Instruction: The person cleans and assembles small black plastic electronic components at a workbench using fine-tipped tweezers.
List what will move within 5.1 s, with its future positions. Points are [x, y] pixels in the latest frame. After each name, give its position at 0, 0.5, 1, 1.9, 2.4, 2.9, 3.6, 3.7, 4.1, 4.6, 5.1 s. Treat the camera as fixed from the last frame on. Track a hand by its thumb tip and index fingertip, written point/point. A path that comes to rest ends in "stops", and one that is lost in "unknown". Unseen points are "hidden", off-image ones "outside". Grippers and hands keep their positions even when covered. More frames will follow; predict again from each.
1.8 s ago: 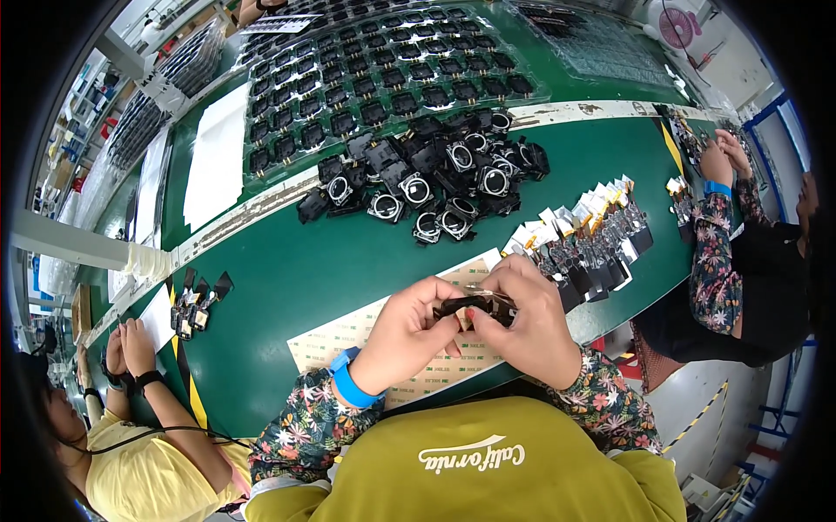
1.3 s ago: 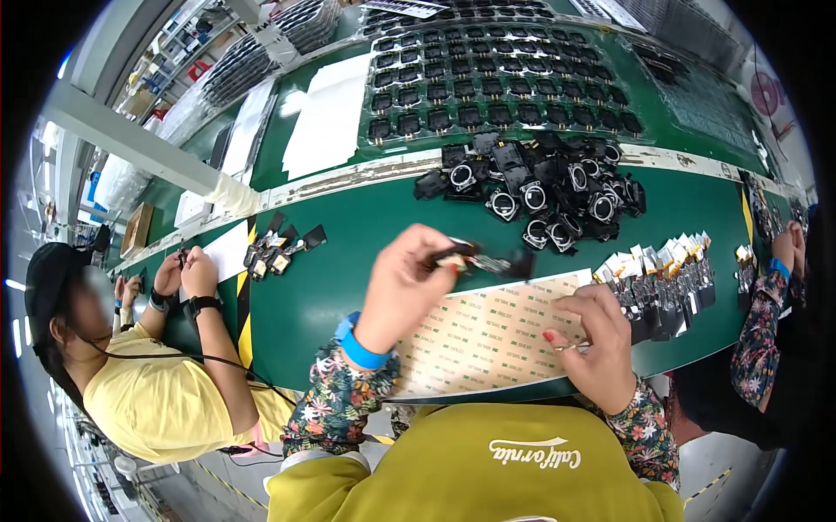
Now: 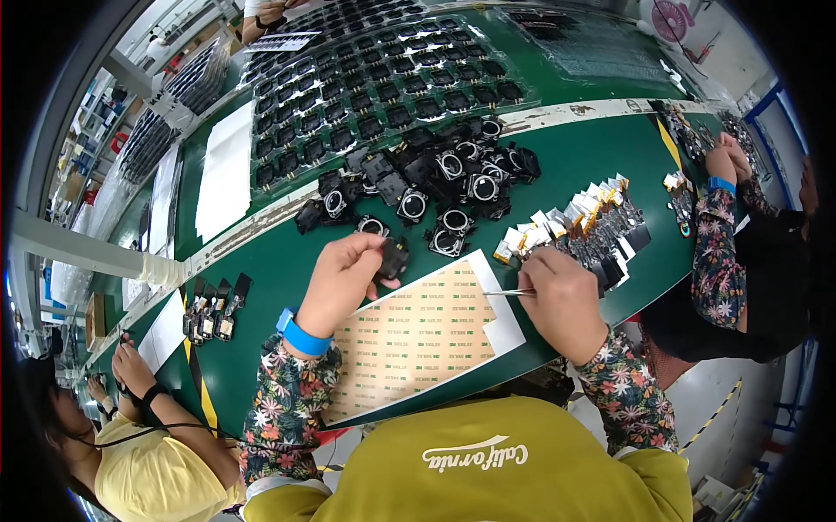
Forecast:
metal tweezers: [515, 292] [562, 251] [480, 353] [465, 366] [528, 334] [563, 300] [550, 299] [550, 298] [552, 294] [550, 298] [564, 281]
black plastic speaker housing: [392, 258] [415, 308] [432, 310] [439, 314] [429, 315] [446, 315] [461, 335] [461, 336] [462, 335] [461, 336] [455, 314]
circuit board with battery and screen: [517, 261] [525, 276] [458, 302] [465, 308] [468, 320] [484, 326] [486, 356] [486, 357] [484, 358] [484, 358] [494, 325]
left hand: [380, 257]/[393, 247] [416, 311]/[436, 281] [426, 318]/[436, 292] [428, 320]/[439, 305] [427, 315]/[424, 308] [440, 318]/[434, 308] [456, 337]/[452, 329] [456, 339]/[453, 329] [458, 337]/[453, 329] [458, 338]/[453, 331] [450, 319]/[446, 313]
right hand: [530, 281]/[533, 274] [529, 255]/[530, 255] [474, 327]/[450, 303] [482, 341]/[448, 313] [494, 325]/[475, 299] [546, 299]/[532, 307] [524, 302]/[517, 294] [525, 301]/[519, 291] [534, 298]/[528, 285] [520, 305]/[515, 288] [559, 277]/[548, 255]

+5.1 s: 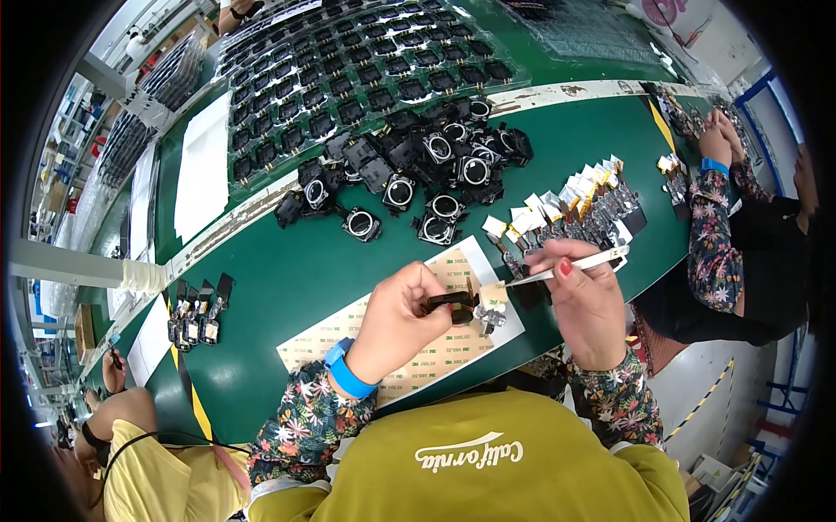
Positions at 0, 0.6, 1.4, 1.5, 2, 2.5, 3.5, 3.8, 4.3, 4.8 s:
metal tweezers: [564, 269] [544, 297] [558, 385] hidden hidden hidden hidden hidden hidden hidden
black plastic speaker housing: [448, 305] [455, 304] [454, 306] [453, 305] [451, 303] [450, 304] [444, 306] [446, 305] [443, 305] [345, 277]
circuit board with battery and screen: [490, 316] [494, 304] [486, 303] [486, 303] [494, 301] [492, 301] [484, 307] [489, 309] [486, 303] [391, 263]
small tan adhesive pad: [492, 295] [461, 313] [463, 314] [462, 313] [460, 310] [459, 316] hidden hidden [445, 309] [350, 278]
left hand: [444, 311]/[438, 305] [453, 311]/[446, 301] [452, 312]/[447, 300] [451, 310]/[446, 298] [450, 313]/[444, 299] [448, 318]/[443, 303] [450, 317]/[446, 300] [444, 321]/[447, 300] [445, 310]/[451, 284] [348, 282]/[349, 261]
right hand: [559, 265]/[546, 242] [511, 299]/[504, 285] [498, 348]/[482, 337] [511, 339]/[495, 327] [491, 305]/[485, 279] [479, 310]/[481, 284] [469, 311]/[481, 297] [471, 311]/[484, 297] [470, 308]/[476, 284] [511, 291]/[509, 270]

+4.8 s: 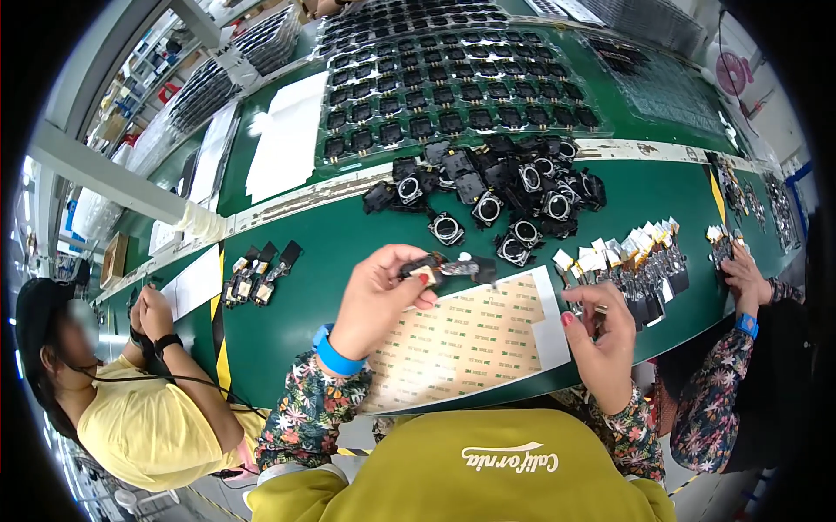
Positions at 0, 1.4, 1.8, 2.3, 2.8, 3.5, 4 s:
metal tweezers: hidden [616, 289] [541, 341] [523, 370] [518, 376] [594, 317] [597, 305]
black plastic speaker housing: [513, 249] [509, 246] [483, 310] [493, 325] [500, 329] [487, 328] [508, 336]
circuit board with battery and screen: [572, 282] [577, 290] [539, 312] [523, 322] [531, 330] [522, 339] [529, 367]
left hand: [422, 278]/[427, 259] [509, 255]/[510, 249] [483, 300]/[502, 294] [484, 340]/[509, 310] [482, 342]/[504, 320] [484, 329]/[494, 323] [498, 336]/[513, 329]
right hand: [568, 318]/[571, 299] [578, 293]/[582, 289] [542, 323]/[536, 299] [532, 352]/[510, 329] [537, 360]/[511, 331] [564, 325]/[550, 307] [577, 301]/[569, 298]

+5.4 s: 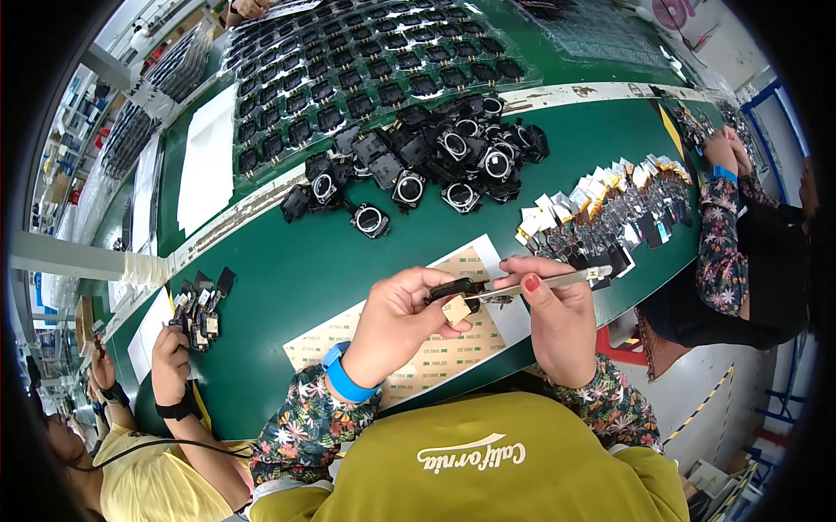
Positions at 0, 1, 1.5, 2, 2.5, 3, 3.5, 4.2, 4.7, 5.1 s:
metal tweezers: [541, 284] [537, 402] [530, 339] [521, 285] [547, 259] [528, 273] [568, 252] [463, 353] [464, 359] [464, 362]
black plastic speaker housing: [451, 292] [452, 292] [453, 293] [280, 288] [189, 304] hidden hidden hidden hidden hidden
black plastic speaker housing: [370, 221] [370, 221] [370, 221] [370, 221] [370, 221] [368, 213] [423, 296] [437, 304] stops
circuit board with battery and screen: [496, 295] [491, 290] [492, 290] [312, 266] [219, 303] hidden hidden hidden hidden hidden
circuit board with battery and screen: hidden [534, 255] [534, 255] [534, 255] [534, 255] [544, 259] [524, 259] [462, 300] [463, 305] [466, 310]
small tan adhesive pad: [456, 309] [457, 301] [457, 302] [289, 290] hidden hidden hidden hidden hidden hidden
left hand: [447, 305]/[459, 284] [444, 301]/[456, 277] [452, 303]/[464, 285] [286, 292]/[280, 269] [205, 315]/[201, 298] [374, 227]/[376, 204] [392, 290]/[412, 272] [411, 304]/[431, 289] [419, 308]/[434, 295] [419, 310]/[434, 295]
right hand: [529, 281]/[514, 263] [489, 346]/[470, 338] [478, 296]/[484, 277] [502, 288]/[503, 258] [549, 252]/[548, 241] [548, 267]/[551, 258] [530, 261]/[531, 257] [486, 328]/[449, 305] [489, 332]/[451, 308] [489, 336]/[451, 308]

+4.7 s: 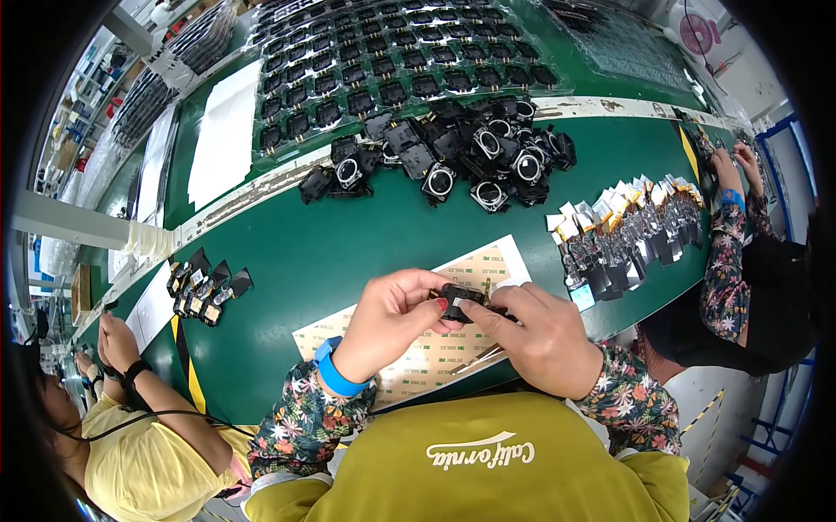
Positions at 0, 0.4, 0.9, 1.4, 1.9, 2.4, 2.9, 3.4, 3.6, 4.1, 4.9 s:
metal tweezers: [481, 358] [481, 360] [483, 360] [482, 359] [475, 364] [474, 362] [538, 325] [583, 267] [570, 265] [565, 257] [570, 279]
black plastic speaker housing: [460, 304] [462, 304] [460, 304] [459, 304] [458, 304] [454, 306] [440, 299] [465, 318] [472, 305] [481, 300] [479, 284]
circuit board with battery and screen: [496, 303] [498, 307] [497, 310] [498, 308] [492, 309] [489, 313] [483, 308] [501, 338] [516, 329] [518, 325] [522, 288]
small tan adhesive pad: hidden hidden hidden hidden hidden hidden hidden [502, 275] [502, 275] [502, 269] [487, 300]
left hand: [439, 302]/[455, 291] [439, 304]/[455, 291] [441, 304]/[454, 290] [433, 307]/[450, 293] [433, 306]/[450, 293] [441, 303]/[450, 292] [440, 300]/[444, 289] [453, 317]/[464, 306] [463, 306]/[474, 297] [476, 303]/[479, 293] [467, 291]/[471, 274]
right hand: [507, 332]/[473, 305] [507, 336]/[473, 306] [503, 335]/[470, 302] [501, 330]/[469, 306] [505, 332]/[469, 309] [499, 338]/[466, 307] [512, 320]/[501, 293] [561, 266]/[546, 262] [545, 263]/[535, 256] [539, 256]/[529, 246] [559, 274]/[545, 254]

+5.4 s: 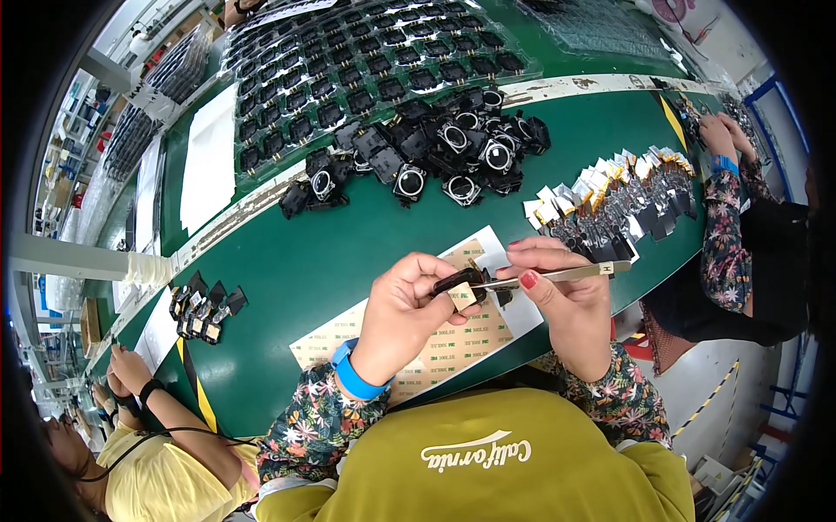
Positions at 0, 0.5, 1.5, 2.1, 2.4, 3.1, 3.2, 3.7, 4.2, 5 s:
metal tweezers: [551, 277] [554, 287] [534, 393] [498, 319] [481, 287] [577, 235] [606, 236] [493, 187] [478, 172] [471, 139]
black plastic speaker housing: [458, 284] [460, 289] [455, 290] [453, 293] [414, 292] [187, 309] [178, 318] hidden hidden hidden
circuit board with battery and screen: [500, 290] [499, 278] [491, 289] [496, 286] [476, 284] [214, 294] [218, 283] hidden hidden hidden
small tan adhesive pad: [462, 296] [465, 298] [465, 298] [462, 301] [427, 290] hidden hidden hidden hidden hidden
3M adhesive sheet: [419, 322] [419, 322] [419, 322] [419, 322] [419, 322] [419, 322] [419, 322] [419, 322] [419, 325] [443, 303]
pile of black plastic housings: [422, 149] [422, 149] [422, 149] [422, 149] [422, 149] [422, 149] [422, 149] [433, 148] [413, 171] [410, 170]
left hand: [453, 293]/[455, 273] [455, 295]/[459, 276] [451, 300]/[458, 279] [453, 306]/[461, 280] [420, 290]/[423, 262] [206, 314]/[201, 311] [219, 283]/[210, 276] [378, 195]/[359, 159] [434, 345]/[437, 294] [472, 341]/[496, 305]
right hand: [522, 277]/[512, 258] [515, 288]/[507, 271] [500, 337]/[476, 336] [485, 291]/[488, 273] [476, 289]/[475, 264] [568, 239]/[560, 228] [578, 230]/[571, 219] [530, 187]/[505, 146] [506, 176]/[480, 135] [500, 143]/[482, 116]

